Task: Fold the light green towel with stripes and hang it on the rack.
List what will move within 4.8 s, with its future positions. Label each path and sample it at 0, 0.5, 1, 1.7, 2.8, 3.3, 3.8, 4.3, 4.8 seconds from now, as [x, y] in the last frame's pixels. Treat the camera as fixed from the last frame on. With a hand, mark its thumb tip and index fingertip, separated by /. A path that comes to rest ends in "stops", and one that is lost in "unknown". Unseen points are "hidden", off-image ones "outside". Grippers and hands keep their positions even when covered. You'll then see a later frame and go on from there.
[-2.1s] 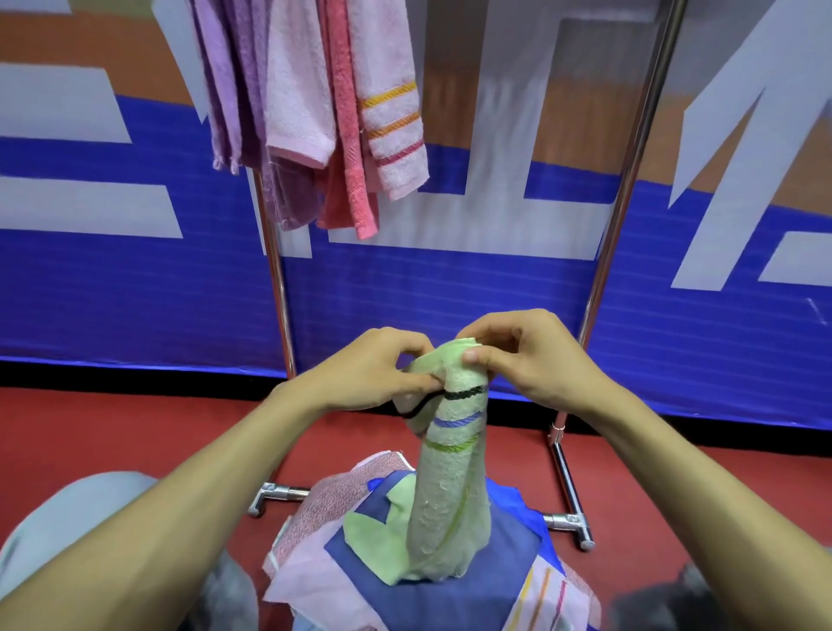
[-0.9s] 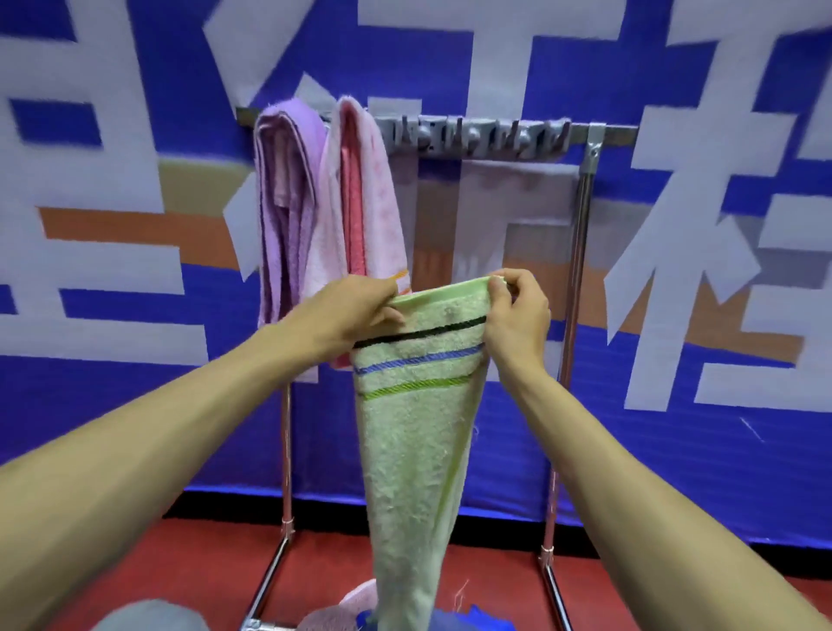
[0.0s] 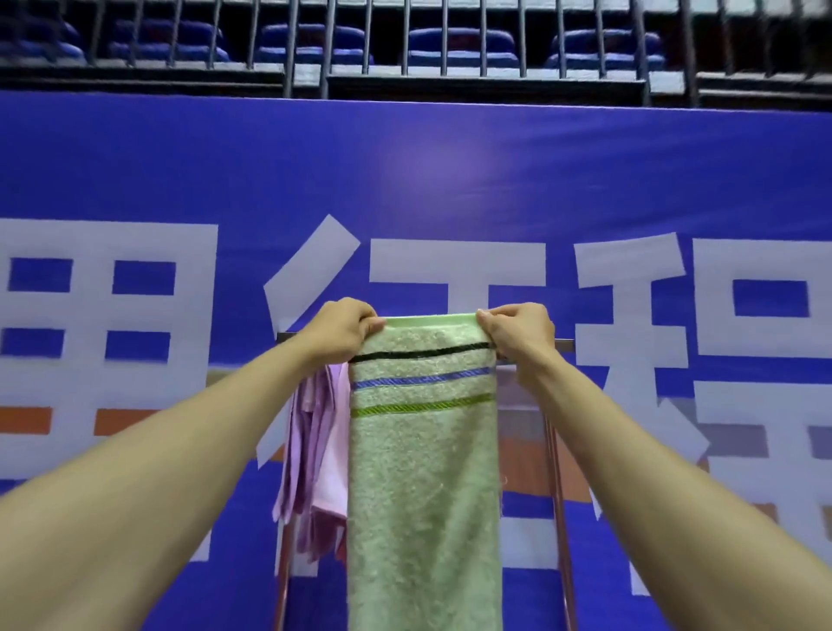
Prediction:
light green striped towel: [425, 475] [444, 522] [439, 539] [440, 524] [452, 563] [465, 617] [452, 610] [394, 572] [455, 488]
left hand: [383, 316]/[370, 336] [422, 357]/[425, 364] [427, 379]/[424, 379] [432, 391]/[429, 391] [404, 380]/[402, 369] [400, 482]/[425, 510] [443, 568]/[453, 576] [447, 477]/[431, 504] [478, 392]/[447, 419]
right hand: [476, 309]/[476, 319] [470, 360]/[470, 369] [430, 370]/[432, 372] [459, 369]/[457, 371] [454, 494]/[448, 502] [457, 437]/[452, 435] [471, 441]/[467, 431] [497, 485]/[503, 483] [486, 466]/[500, 473]

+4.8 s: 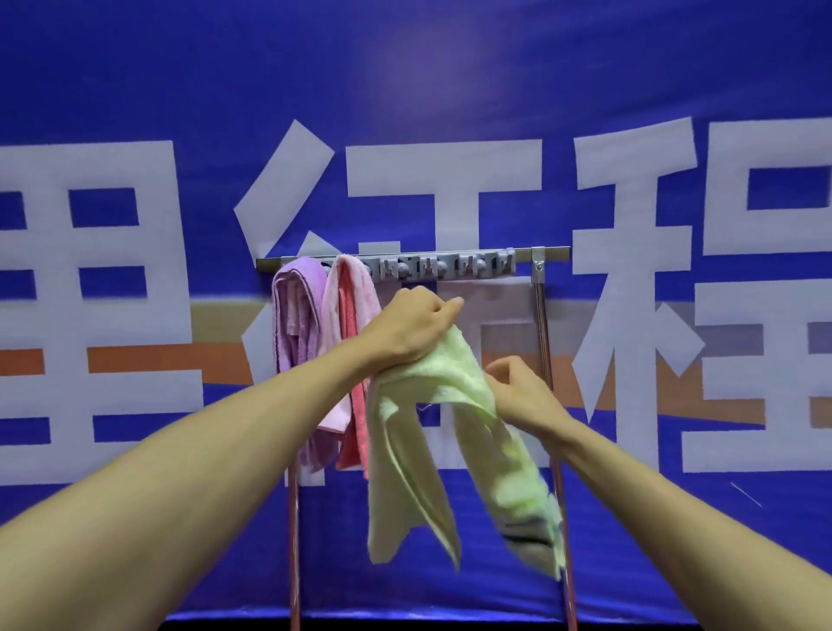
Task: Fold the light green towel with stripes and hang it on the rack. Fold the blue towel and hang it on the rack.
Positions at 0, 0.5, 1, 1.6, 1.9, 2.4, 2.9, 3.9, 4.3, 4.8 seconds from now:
light green striped towel: [435, 390] [418, 400] [394, 371] [393, 299] [389, 265] [399, 277] [379, 331] [397, 454] stops
left hand: [459, 295]/[425, 323] [423, 280]/[406, 329] [415, 352]/[424, 377] [386, 297]/[366, 312] [381, 257]/[355, 258] [358, 249]/[364, 248] [382, 303]/[386, 299] [385, 489]/[391, 476] outside outside
right hand: [471, 371]/[488, 378] [424, 357]/[414, 384] [448, 273]/[443, 305] [411, 297]/[440, 312] [421, 257]/[430, 266] [409, 253]/[405, 256] [403, 281]/[412, 297] [438, 480]/[442, 489] outside outside

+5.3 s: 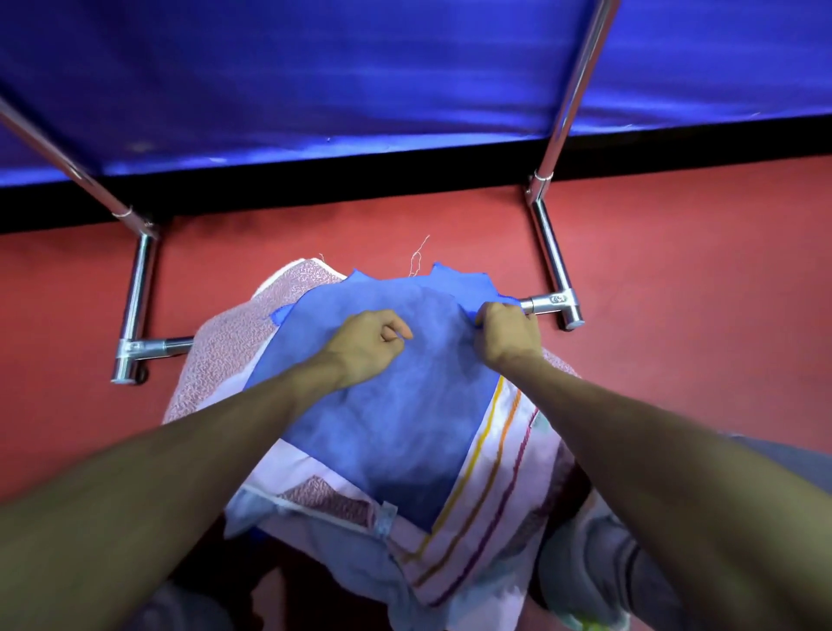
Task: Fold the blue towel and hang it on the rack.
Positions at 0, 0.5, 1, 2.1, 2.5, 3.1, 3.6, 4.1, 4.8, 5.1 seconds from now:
small dark blue towel: [397, 403] [349, 471] hidden hidden hidden hidden hidden hidden hidden hidden
left hand: [394, 341]/[410, 339] [348, 319]/[374, 311] outside unknown
right hand: [493, 330]/[481, 325] [473, 295]/[450, 292] unknown

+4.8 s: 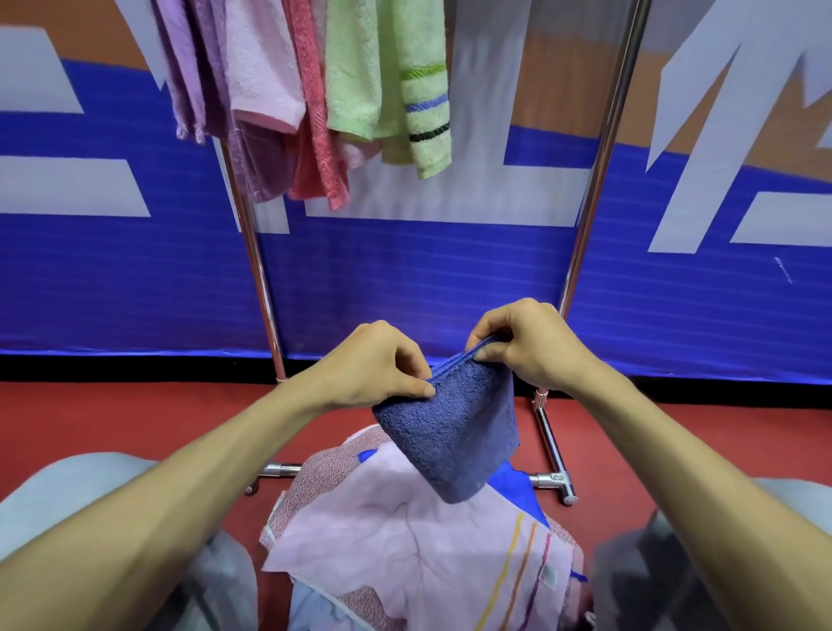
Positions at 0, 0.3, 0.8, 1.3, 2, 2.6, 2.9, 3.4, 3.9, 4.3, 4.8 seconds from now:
small dark blue towel: [452, 423] [434, 443] [434, 410] [435, 435] [458, 387] [423, 388] [407, 413] [439, 424] [440, 406] [442, 386] [397, 314]
left hand: [434, 392]/[430, 386] [438, 371]/[448, 361] [421, 335]/[424, 342] [439, 349]/[448, 354] [415, 336]/[404, 340] [396, 317]/[393, 332] [404, 333]/[402, 345] [439, 354]/[425, 353] [428, 364]/[417, 332] [450, 376]/[443, 346] [441, 273]/[432, 269]
right hand: [477, 354]/[469, 351] [472, 348]/[461, 348] [452, 346]/[463, 334] [443, 346]/[445, 324] [488, 295]/[491, 297] [459, 311]/[456, 320] [444, 338]/[451, 347] [437, 346]/[447, 361] [456, 331]/[447, 335] [495, 279]/[481, 274] [456, 271]/[483, 154]

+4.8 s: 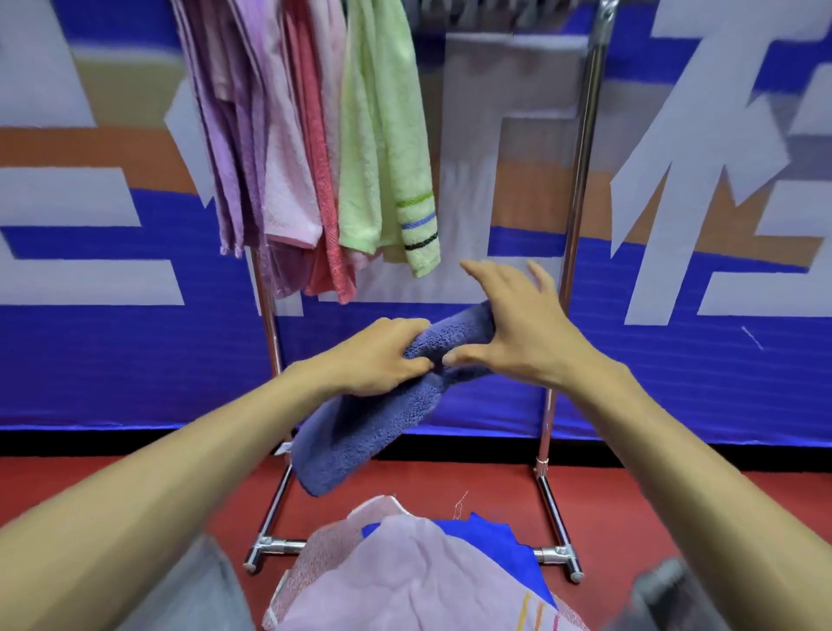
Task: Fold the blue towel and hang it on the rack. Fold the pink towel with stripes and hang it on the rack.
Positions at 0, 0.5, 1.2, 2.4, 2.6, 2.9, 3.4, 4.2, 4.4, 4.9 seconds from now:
small dark blue towel: [390, 403] [443, 78] outside outside outside outside outside hidden hidden hidden
pink striped towel: [416, 583] [416, 583] [416, 583] [416, 583] [416, 583] [416, 583] [416, 583] [416, 583] [416, 583] [480, 540]
left hand: [429, 360]/[422, 357] [442, 156]/[463, 76] outside [340, 59]/[348, 40] [350, 69]/[353, 43] [333, 74]/[330, 32] [394, 241]/[408, 228] [451, 535]/[458, 540] [462, 571]/[471, 577] [465, 588]/[477, 595]
right hand: [439, 362]/[458, 268] [503, 46]/[538, 62] outside [398, 48]/[387, 49] [405, 66]/[384, 26] [414, 72]/[413, 47] [462, 216]/[451, 226] [504, 526]/[500, 539] [524, 579]/[526, 575] [518, 591]/[518, 585]

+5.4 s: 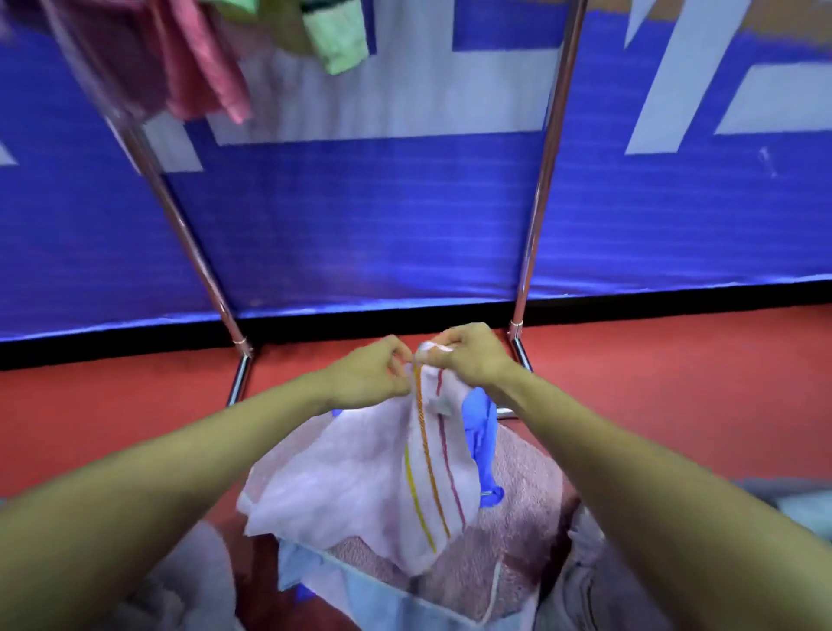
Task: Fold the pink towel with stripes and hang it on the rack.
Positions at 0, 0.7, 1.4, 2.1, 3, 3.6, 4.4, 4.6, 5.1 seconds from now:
pink striped towel: [383, 468] [334, 439] [337, 401] [372, 404] [323, 451] [330, 430] [364, 394] [370, 388] [369, 370]
left hand: [407, 389]/[414, 367] [361, 272]/[346, 304] [367, 242]/[354, 287] [321, 321]/[309, 331] [336, 292]/[345, 286] [329, 290]/[337, 290] [362, 292]/[335, 296] [334, 272]/[320, 279] [312, 191]/[297, 188]
right hand: [414, 361]/[425, 363] [384, 260]/[383, 253] [400, 180]/[419, 232] [532, 223]/[518, 223] [355, 290]/[357, 293] [378, 270]/[369, 270] [458, 198]/[445, 195] [468, 213]/[454, 207] [478, 135]/[472, 134]

